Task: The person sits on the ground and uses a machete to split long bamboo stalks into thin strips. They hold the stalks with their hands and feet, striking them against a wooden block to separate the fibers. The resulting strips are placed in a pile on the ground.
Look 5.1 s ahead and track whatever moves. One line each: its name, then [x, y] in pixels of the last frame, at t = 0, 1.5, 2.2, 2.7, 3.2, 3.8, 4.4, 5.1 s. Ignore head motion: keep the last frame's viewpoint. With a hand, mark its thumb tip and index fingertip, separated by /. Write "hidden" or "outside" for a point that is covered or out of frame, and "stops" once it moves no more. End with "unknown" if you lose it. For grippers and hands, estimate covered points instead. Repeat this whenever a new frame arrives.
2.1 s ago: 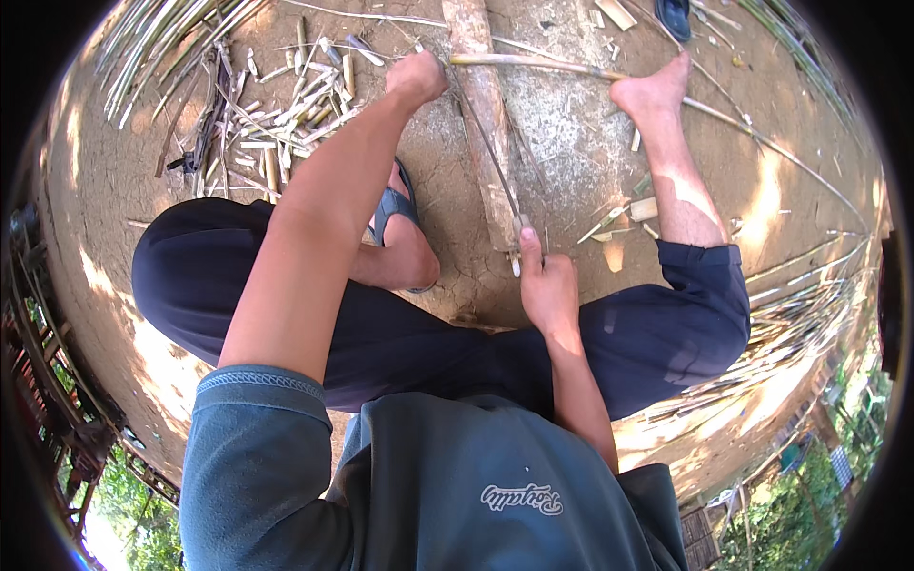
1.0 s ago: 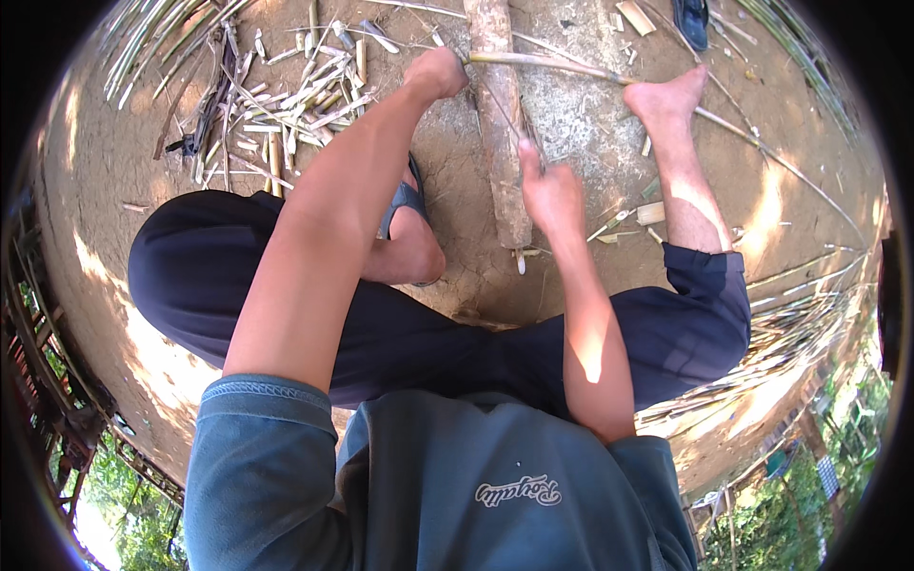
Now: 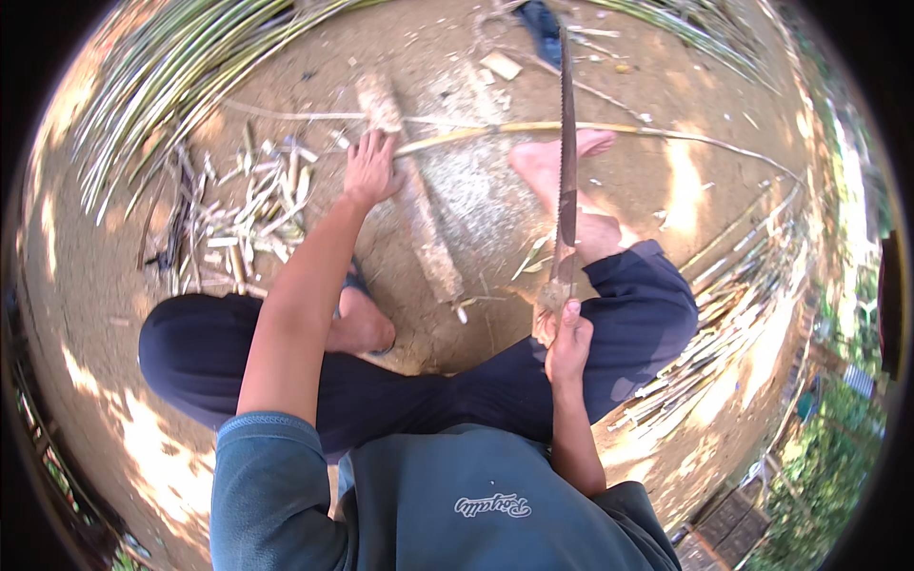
hand saw with wooden handle: [567, 193] [754, 444] [754, 421] [696, 373] [713, 378] [787, 330] [823, 253] [794, 146]
thick yellowish bamboo stalk: [593, 127] [735, 405] [717, 402] hidden hidden hidden hidden hidden
left hand: [394, 167]/[381, 134] [655, 469]/[647, 469] [662, 451]/[660, 431] [540, 276]/[535, 281] [516, 253]/[511, 260] [413, 238]/[402, 239] [292, 152]/[289, 160] [286, 73]/[274, 77]
right hand: [572, 301]/[558, 338] [705, 419]/[701, 435] [715, 409]/[712, 416] [678, 373]/[675, 382] [688, 372]/[675, 384] [745, 323]/[752, 319] [782, 272]/[773, 250] [765, 194]/[761, 186]

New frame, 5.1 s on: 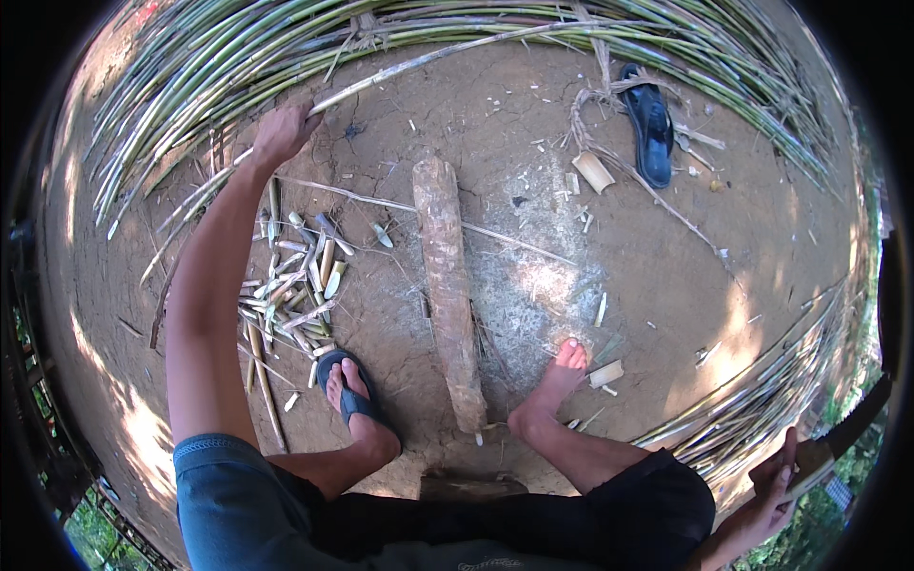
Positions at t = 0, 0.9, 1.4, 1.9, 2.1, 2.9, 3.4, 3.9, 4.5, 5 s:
hand saw with wooden handle: [843, 434] [816, 504] [814, 505] [805, 500] [811, 514] [806, 504] [807, 498] [805, 496] [805, 489] [752, 540]
thin green bamboo stalk: hidden [814, 445] [689, 351] [638, 359] [638, 359] [638, 359] [662, 300] [702, 324] [604, 313] [596, 307]
thin pale bamboo stalk: [414, 63] [780, 471] [675, 373] [632, 406] [632, 406] [714, 318] [562, 133] stops
left hand: [329, 112]/[315, 112] [515, 299]/[491, 279] [570, 312]/[561, 254] [373, 318]/[352, 288] [426, 379]/[416, 354] [396, 245]/[392, 227] [377, 303]/[368, 287] [493, 323]/[471, 319] [349, 289]/[337, 282] [372, 320]/[363, 306]
right hand: [789, 474]/[796, 447] [765, 508]/[771, 489] [767, 505]/[769, 490] [771, 499]/[774, 484] [771, 509]/[772, 497] [766, 502]/[769, 486] [762, 502]/[764, 488] [763, 498]/[762, 485] [766, 498]/[766, 480] [671, 569]/[678, 542]

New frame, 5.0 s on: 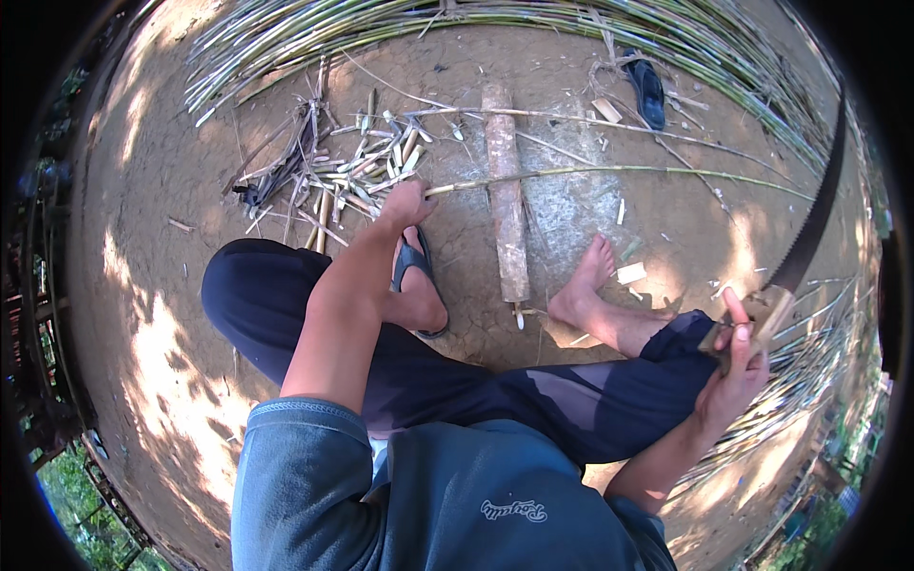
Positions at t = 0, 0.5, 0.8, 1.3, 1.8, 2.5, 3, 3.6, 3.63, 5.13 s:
hand saw with wooden handle: [797, 260] [531, 272] [493, 260] [490, 271] [497, 271] [500, 267] [506, 272] [503, 253] [500, 244] [480, 207]
thin green bamboo stalk: [614, 168] [636, 178] [625, 171] [623, 168] [618, 166] stops
left hand: [438, 201]/[430, 195] [453, 214]/[441, 211] [453, 209]/[441, 207] [453, 214]/[445, 211] [453, 208]/[446, 206] [452, 200]/[447, 201] [449, 195]/[448, 201] stops
right hand: [744, 330]/[737, 312] [537, 350]/[538, 357] [515, 324]/[522, 340] [505, 335]/[516, 351] [516, 333]/[526, 354] [523, 330]/[536, 353] [530, 333]/[541, 353] [524, 306]/[533, 326] [521, 297]/[531, 318] [509, 266]/[521, 288]

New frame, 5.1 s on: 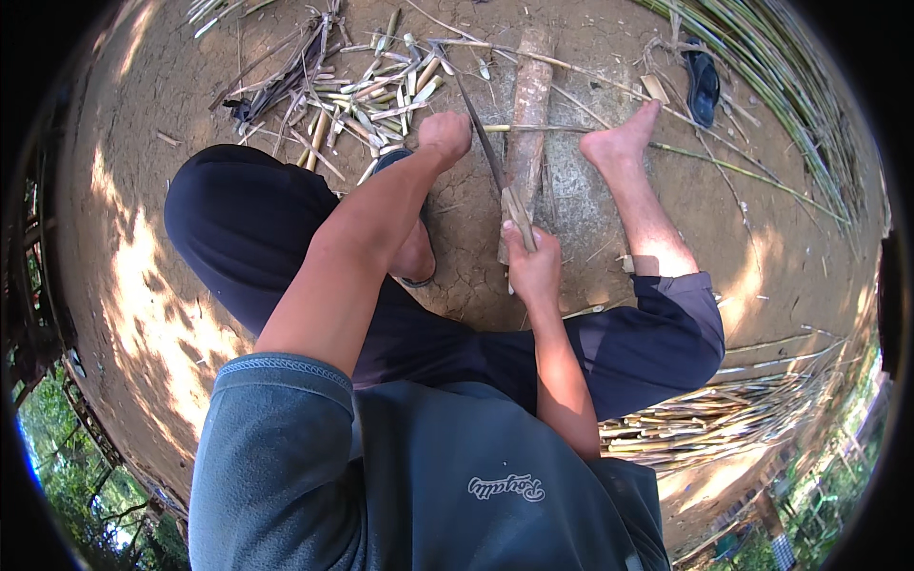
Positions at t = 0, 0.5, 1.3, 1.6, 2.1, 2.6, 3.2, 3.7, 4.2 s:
hand saw with wooden handle: [491, 157] [491, 154] [512, 230] [507, 211] [511, 226] [513, 233] [497, 179] [493, 157] [491, 155]
right hand: [512, 230]/[519, 255] [508, 223]/[516, 247] [520, 294]/[525, 313] [518, 282]/[523, 300] [521, 294]/[527, 312] [520, 300]/[524, 314] [507, 243]/[512, 262] [504, 225]/[509, 242] [503, 229]/[507, 246]

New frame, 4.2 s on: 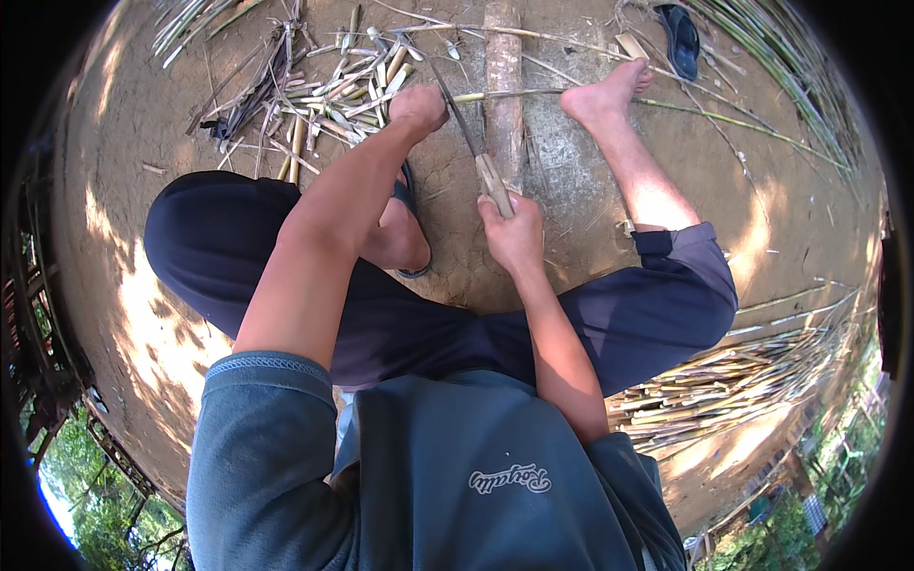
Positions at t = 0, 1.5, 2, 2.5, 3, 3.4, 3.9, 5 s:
hand saw with wooden handle: [466, 131] [496, 207] [485, 176] [471, 143] [471, 142] [467, 134] [478, 172] [524, 200]
thin green bamboo stalk: [643, 101] [643, 100] [640, 100] [643, 98] [646, 100] [644, 98] [640, 94] [664, 101]
left hand: [438, 105]/[432, 103] [436, 103]/[429, 102] [436, 109]/[429, 109] [440, 105]/[434, 103] [435, 100]/[430, 99] [436, 104]/[430, 103] [430, 102]/[424, 102] [430, 109]/[421, 75]
right hand: [489, 205]/[496, 222] [510, 277]/[518, 288] [504, 254]/[509, 266] [489, 213]/[498, 228] [488, 213]/[495, 226] [488, 204]/[494, 219] [496, 245]/[502, 256] [546, 307]/[558, 317]

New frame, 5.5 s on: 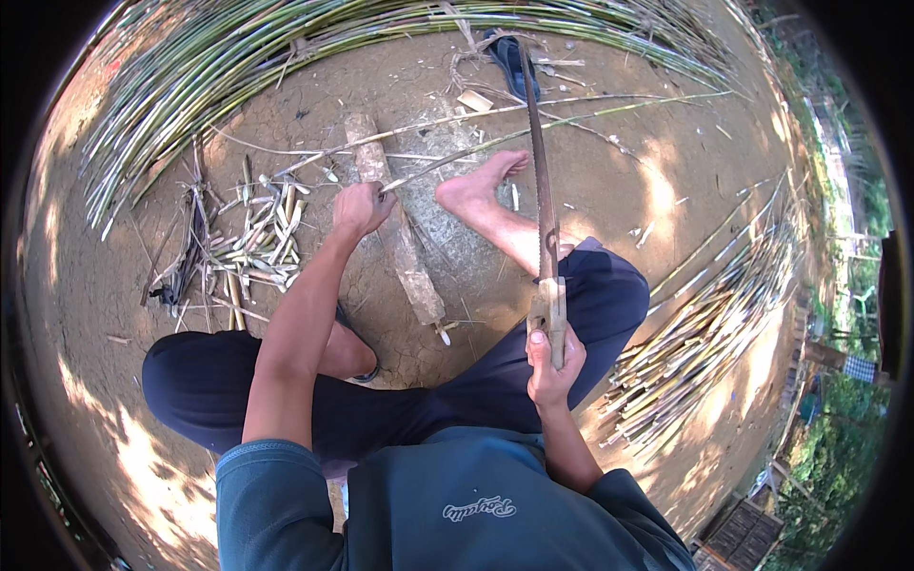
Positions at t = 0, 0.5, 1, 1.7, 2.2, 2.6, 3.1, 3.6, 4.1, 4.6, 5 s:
hand saw with wooden handle: [547, 221] [667, 272] [747, 378] [634, 258] [393, 280] [376, 289] [384, 290] [381, 285] [378, 285] [375, 286] [365, 269]
thin green bamboo stalk: [550, 126] [685, 207] hidden hidden hidden hidden hidden hidden hidden hidden hidden
thin pale bamboo stalk: [464, 116] [464, 116] [464, 116] [482, 121] [477, 142] [463, 144] [463, 142] [461, 144] [457, 145] stops
left hand: [393, 197]/[378, 201] [555, 229]/[531, 221] [693, 364]/[701, 317] [343, 193]/[340, 190] [342, 233]/[337, 234] [338, 243]/[333, 242] [330, 234]/[327, 235] [326, 239]/[325, 241] stops
right hand: [535, 330]/[535, 337] [603, 371]/[598, 366] [662, 450]/[655, 441] [590, 392]/[586, 392] [448, 342]/[457, 358] [420, 335]/[432, 349] [424, 343]/[443, 356] [423, 331]/[440, 350] [420, 332]/[436, 350] [409, 332]/[429, 349] [402, 313]/[418, 332]

